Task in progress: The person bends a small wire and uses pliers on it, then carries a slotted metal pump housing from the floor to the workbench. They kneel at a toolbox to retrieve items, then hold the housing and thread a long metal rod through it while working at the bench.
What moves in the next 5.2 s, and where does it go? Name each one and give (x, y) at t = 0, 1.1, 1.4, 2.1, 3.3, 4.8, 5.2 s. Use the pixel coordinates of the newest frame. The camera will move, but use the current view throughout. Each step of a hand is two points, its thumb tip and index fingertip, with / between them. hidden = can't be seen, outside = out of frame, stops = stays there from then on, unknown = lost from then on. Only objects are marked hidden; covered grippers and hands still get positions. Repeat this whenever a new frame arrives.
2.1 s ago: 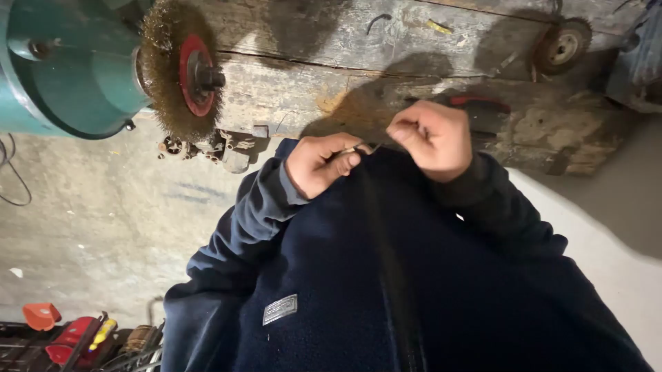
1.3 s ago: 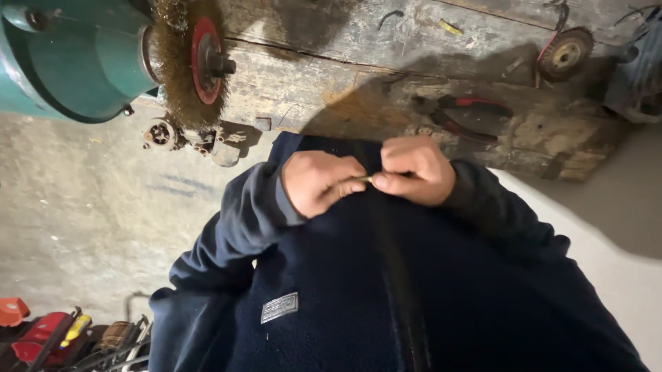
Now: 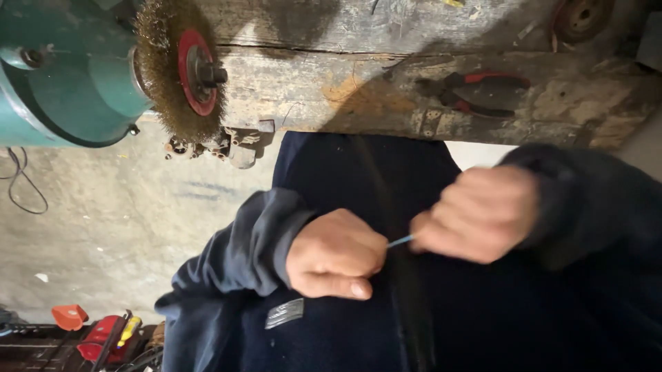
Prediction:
red-handled cutting pliers: (468, 93) (468, 93) (468, 93) (468, 93) (463, 92) (415, 183) (446, 194)
short blue wire: (399, 242) (371, 225) (392, 234) (369, 170) (401, 157) (406, 181) (400, 210)
left hand: (366, 297)/(339, 275) (345, 272)/(330, 261) (369, 283)/(342, 266) (332, 173)/(300, 181) (382, 173)/(389, 162) (390, 204)/(370, 212) (374, 217)/(366, 224)
right hand: (419, 234)/(441, 219) (388, 226)/(408, 202) (416, 225)/(444, 214) (415, 177)/(428, 161) (436, 107)/(447, 75) (412, 194)/(398, 172) (421, 199)/(427, 179)

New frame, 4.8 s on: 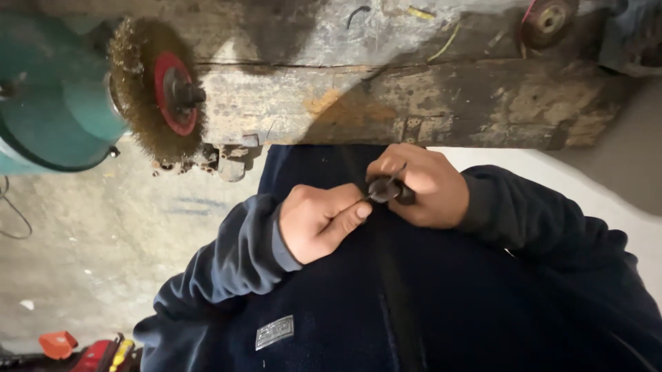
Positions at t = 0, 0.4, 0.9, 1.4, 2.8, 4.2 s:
red-handled cutting pliers: (391, 189) (422, 198) (423, 174) (388, 192) (451, 162) (391, 149)
short blue wire: (381, 188) (376, 217) (375, 203) (389, 204) hidden (311, 94)
left hand: (367, 212)/(349, 220) (352, 225)/(346, 232) (345, 218)/(349, 225) (362, 224)/(368, 227) (327, 168)/(331, 169) (378, 173)/(353, 162)
right hand: (390, 199)/(375, 179) (399, 204)/(403, 185) (412, 185)/(407, 157) (377, 199)/(365, 175) (416, 180)/(430, 167) (370, 162)/(370, 115)

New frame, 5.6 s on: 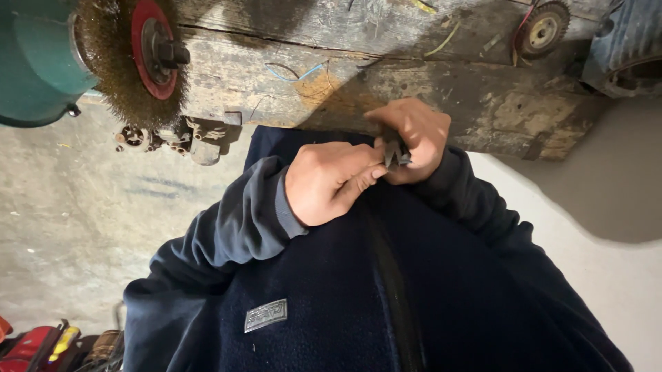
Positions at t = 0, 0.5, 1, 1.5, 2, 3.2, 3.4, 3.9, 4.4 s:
red-handled cutting pliers: (394, 147) (398, 128) (385, 127) (385, 141) (383, 146) (378, 132) (379, 126) (373, 135) (387, 138)
short thin grey wire: (399, 162) (407, 167) (400, 164) (406, 172) (407, 174) (386, 152) (385, 150) (389, 145) (387, 143)
left hand: (380, 176)/(370, 174) (379, 169)/(374, 195) (371, 164)/(358, 195) (384, 184)/(378, 181) (382, 190)/(373, 185) (362, 153)/(360, 186) (362, 151)/(360, 182) (370, 161)/(380, 168) (368, 163)/(368, 157)
right hand: (373, 140)/(373, 115) (386, 111)/(407, 80) (359, 125)/(403, 73) (369, 131)/(383, 79) (367, 147)/(383, 83) (348, 155)/(362, 69) (342, 167)/(365, 68) (355, 161)/(348, 129) (372, 153)/(369, 116)

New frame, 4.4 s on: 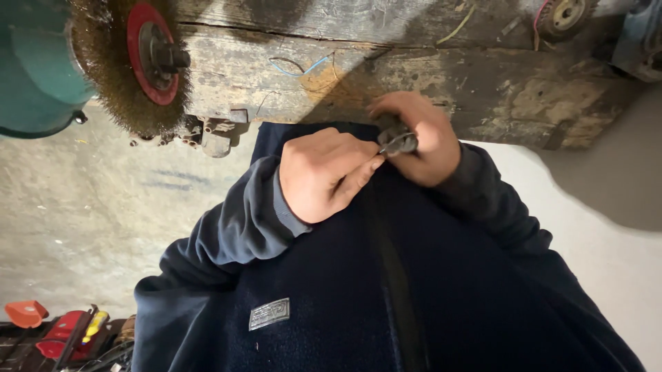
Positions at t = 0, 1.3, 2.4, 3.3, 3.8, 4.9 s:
red-handled cutting pliers: (395, 137) (380, 174) (443, 144) (459, 91) (477, 88) (477, 88)
short blue wire: (314, 64) (314, 64) (314, 64) (310, 68) hidden (365, 97)
short thin grey wire: (396, 141) (387, 180) (336, 202) hidden hidden hidden
left hand: (375, 163)/(376, 157) (384, 189)/(350, 193) (330, 222)/(303, 225) (277, 88)/(281, 63) (299, 114)/(299, 109) (356, 114)/(374, 94)
right hand: (381, 149)/(376, 111) (376, 178)/(381, 155) (438, 130)/(450, 125) (437, 102)/(461, 74) (318, 119)/(307, 92) (359, 103)/(359, 84)

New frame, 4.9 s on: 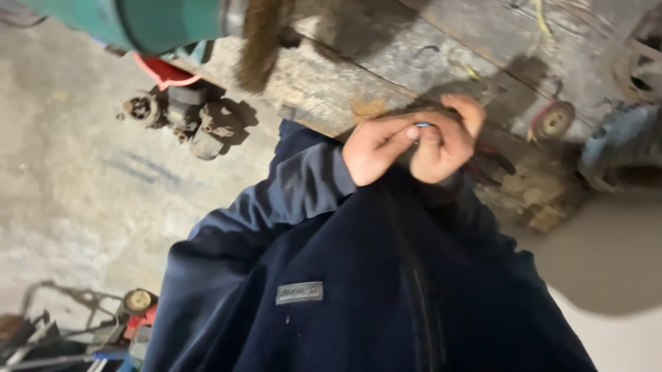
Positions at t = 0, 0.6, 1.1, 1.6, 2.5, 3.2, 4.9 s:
short blue wire: (422, 125) (408, 61) hidden hidden hidden hidden outside
bunch of bare wire strands: hidden (449, 107) hidden hidden (371, 114) (365, 128) (398, 120)
left hand: (416, 134)/(430, 124) (402, 63)/(398, 63) outside (323, 119)/(309, 77) (331, 102)/(340, 90) (345, 118)/(354, 107) (367, 104)/(368, 98)
right hand: (425, 125)/(422, 113) (449, 106)/(462, 78) (441, 149)/(439, 131) (488, 102)/(495, 77) (375, 117)/(377, 112) (365, 123)/(371, 116) (403, 99)/(412, 95)

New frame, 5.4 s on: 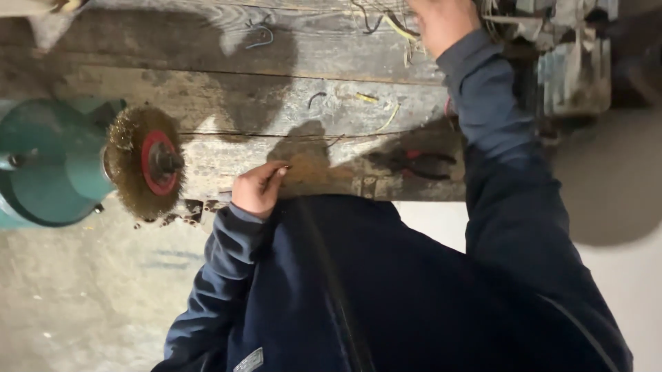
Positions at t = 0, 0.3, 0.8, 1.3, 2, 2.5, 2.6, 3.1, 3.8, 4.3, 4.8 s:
bunch of bare wire strands: (361, 143) (402, 123) (489, 81) (316, 198) (106, 272) (52, 198) (34, 184) hidden hidden hidden hidden
left hand: (282, 170)/(285, 164) (298, 181)/(299, 173) (309, 188)/(309, 181) (316, 215)/(326, 211) (109, 263)/(123, 256) (32, 201)/(39, 195) (27, 192)/(27, 185) (37, 194)/(43, 190) (104, 191)/(116, 190) (213, 201)/(218, 192) (327, 196)/(334, 180)

